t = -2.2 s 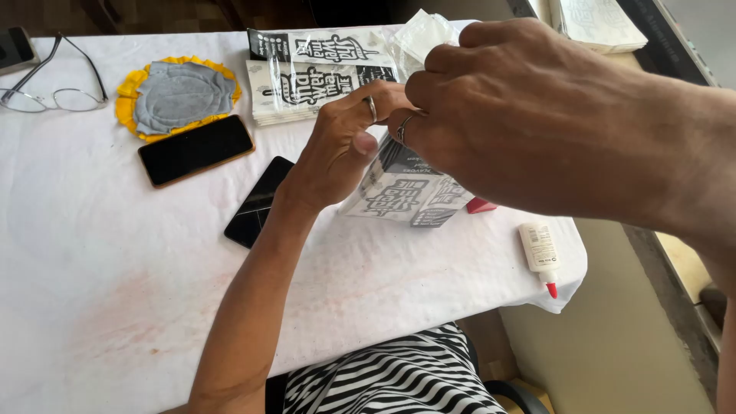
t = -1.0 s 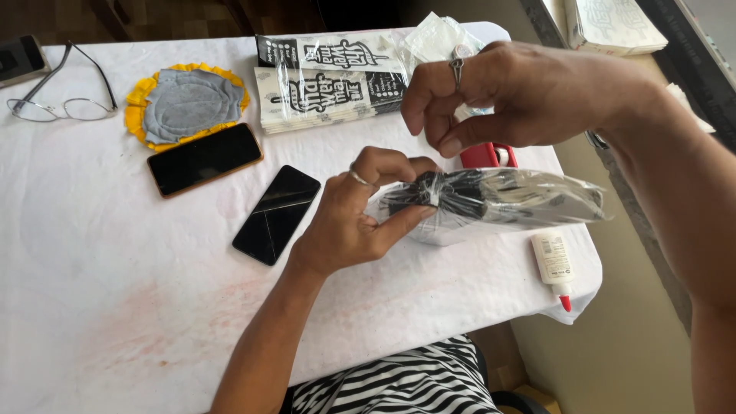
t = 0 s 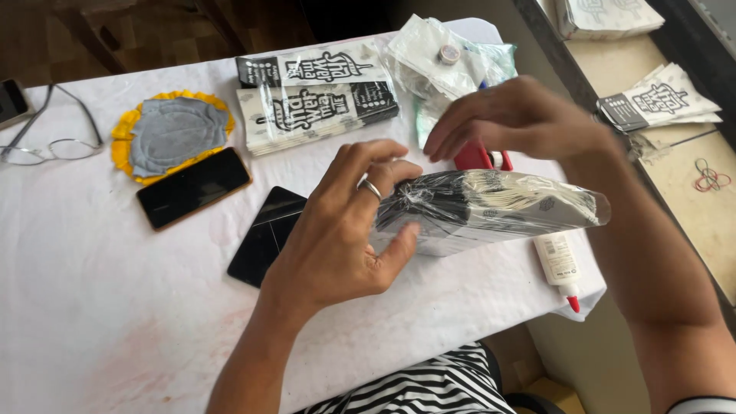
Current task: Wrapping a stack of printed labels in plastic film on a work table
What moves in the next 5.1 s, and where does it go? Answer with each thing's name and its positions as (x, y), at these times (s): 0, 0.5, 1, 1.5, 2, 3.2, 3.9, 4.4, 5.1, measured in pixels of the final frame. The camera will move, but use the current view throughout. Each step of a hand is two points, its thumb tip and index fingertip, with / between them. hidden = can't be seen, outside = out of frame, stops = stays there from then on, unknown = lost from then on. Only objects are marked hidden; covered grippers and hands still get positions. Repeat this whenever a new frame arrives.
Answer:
stack of printed labels in clear plastic film: (485, 209) (476, 210) (465, 212) (475, 211) (507, 198) (505, 199) (493, 205) (444, 235) (483, 246)
left hand: (415, 226)/(415, 173) (450, 217)/(456, 162) (452, 210)/(458, 158) (467, 214)/(469, 170) (464, 199)/(462, 175) (454, 198)/(454, 163) (438, 215)/(459, 165) (414, 235)/(458, 169) (458, 250)/(454, 216)
right hand: (477, 141)/(431, 145) (523, 210)/(515, 174) (467, 259)/(487, 162) (485, 219)/(503, 172) (529, 198)/(526, 197) (523, 239)/(526, 246) (629, 216)/(642, 212) (496, 212)/(502, 208) (500, 198)/(462, 204)

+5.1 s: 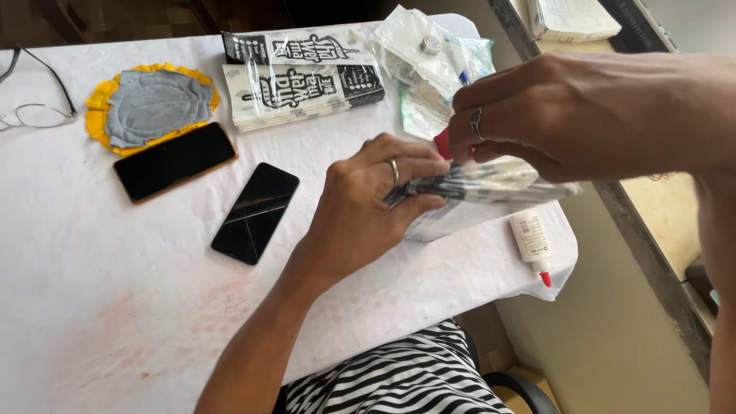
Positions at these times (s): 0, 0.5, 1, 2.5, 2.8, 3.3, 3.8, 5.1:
stack of printed labels in clear plastic film: (471, 195) (474, 196) (482, 171) (373, 240) (374, 241) (373, 249) (446, 202) (482, 201)
left hand: (448, 204)/(446, 167) (436, 214)/(434, 163) (456, 187)/(460, 123) (362, 180)/(349, 178) (365, 177)/(353, 182) (364, 176)/(355, 182) (439, 193)/(432, 161) (473, 215)/(469, 169)
right hand: (487, 149)/(453, 156) (438, 175)/(408, 162) (553, 226)/(484, 126) (394, 278)/(394, 235) (392, 276)/(392, 234) (397, 285)/(400, 229) (483, 224)/(498, 168) (494, 217)/(500, 173)

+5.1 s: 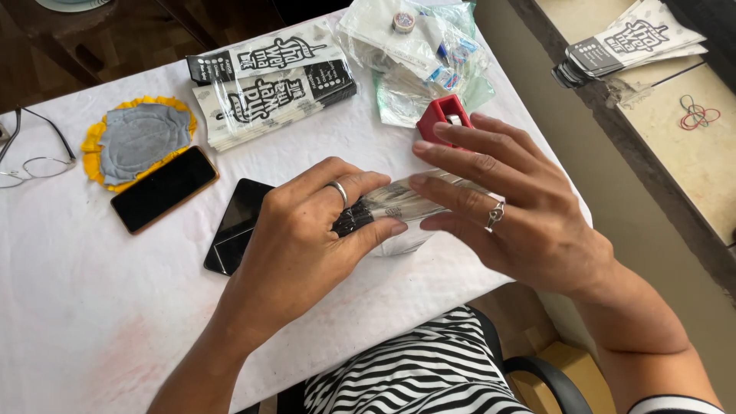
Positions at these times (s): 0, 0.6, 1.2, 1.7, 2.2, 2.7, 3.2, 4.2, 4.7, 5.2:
stack of printed labels in clear plastic film: (405, 210) (410, 210) (414, 203) (411, 206) (417, 201) (416, 193) (411, 188) (375, 221) (401, 224) (416, 242)
left hand: (402, 224)/(388, 178) (391, 204)/(387, 198) (394, 224)/(373, 176) (381, 187)/(375, 181) (384, 193)/(377, 189) (384, 189)/(376, 167) (373, 188)/(366, 162) (393, 225)/(376, 163) (384, 208)/(377, 190) (381, 250)/(374, 228)
right hand: (419, 226)/(414, 181) (474, 198)/(483, 185) (478, 188)/(501, 159) (502, 180)/(494, 177) (472, 156)/(476, 164) (489, 181)/(490, 185) (480, 191)/(482, 195) (404, 193)/(418, 185) (415, 171)/(352, 177) (386, 228)/(367, 203)

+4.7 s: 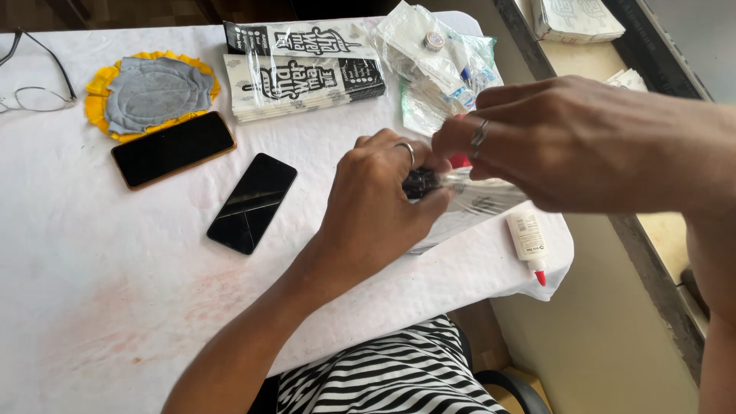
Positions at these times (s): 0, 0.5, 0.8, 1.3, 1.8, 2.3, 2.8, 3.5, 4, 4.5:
stack of printed labels in clear plastic film: (466, 205) (478, 224) (489, 200) (497, 201) (503, 196) (500, 192) (501, 189) (474, 203) (476, 208) (492, 234)
left hand: (444, 191)/(443, 172) (445, 226)/(452, 201) (450, 191)/(458, 170) (484, 183)/(491, 170) (485, 179)/(488, 171) (484, 169)/(489, 163) (485, 166)/(489, 162) (451, 183)/(479, 163) (497, 182)/(469, 170) (493, 223)/(478, 222)
right hand: (492, 157)/(436, 152) (442, 210)/(425, 185) (583, 154)/(504, 159) (538, 205)/(550, 170) (487, 173)/(486, 182) (502, 206)/(500, 206) (488, 209)/(490, 203) (551, 162)/(555, 170) (544, 174)/(518, 174) (517, 217)/(487, 196)

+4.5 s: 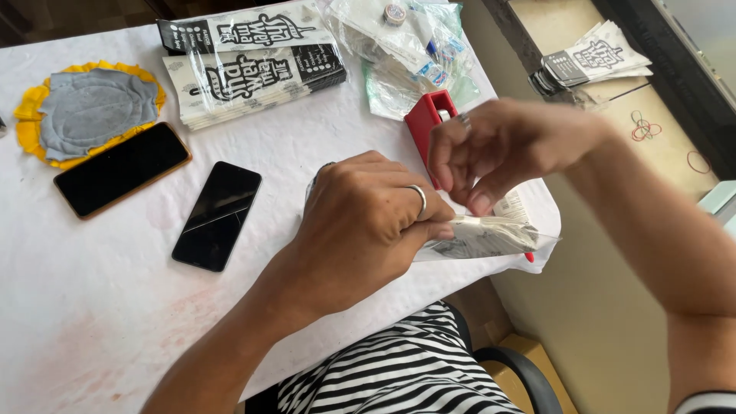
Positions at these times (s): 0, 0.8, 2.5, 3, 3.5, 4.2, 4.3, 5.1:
stack of printed labels in clear plastic film: (454, 236) (432, 180) hidden (477, 211) (411, 235) (436, 265) (439, 280) (398, 290)
left hand: (454, 225)/(436, 227) (508, 174)/(511, 160) (409, 353)/(358, 292) (433, 224)/(363, 131) (345, 231)/(312, 184) (345, 323)/(335, 317) (346, 339)/(337, 335) (308, 377)/(307, 337)
right hand: (481, 213)/(448, 192) (539, 195)/(552, 170) unknown

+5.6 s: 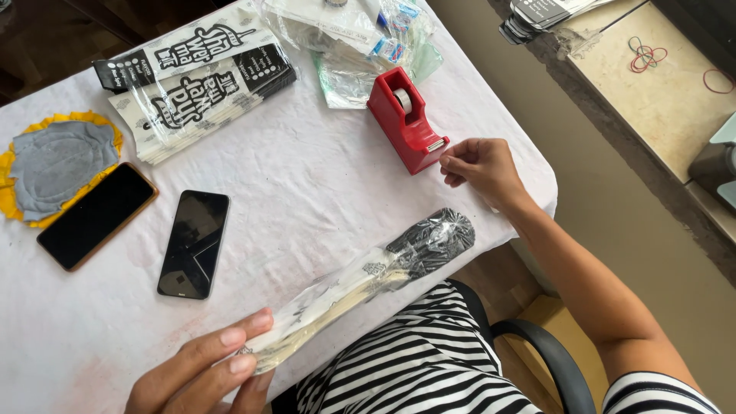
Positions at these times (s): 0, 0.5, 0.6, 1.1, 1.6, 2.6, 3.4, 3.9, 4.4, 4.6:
stack of printed labels in clear plastic film: (357, 287) (316, 308) (285, 339) outside (220, 412) (258, 318) (286, 270) (291, 264) (289, 264) (280, 267)
left hand: (270, 355)/(249, 354) (224, 349)/(229, 316) (210, 354)/(223, 317) (226, 384)/(209, 333) (259, 354)/(237, 351) (227, 318)/(237, 284) (348, 256)/(292, 209) (353, 254)/(299, 211) (355, 257)/(292, 211) (324, 269)/(265, 245)
right hand: (442, 157)/(444, 160) (431, 165)/(428, 155) (314, 296)/(364, 278) (251, 319)/(297, 335) (271, 335)/(178, 362) (383, 273)/(313, 212) (316, 233)/(287, 198) (313, 235)/(285, 202) (313, 239)/(285, 204) (327, 210)/(303, 166)

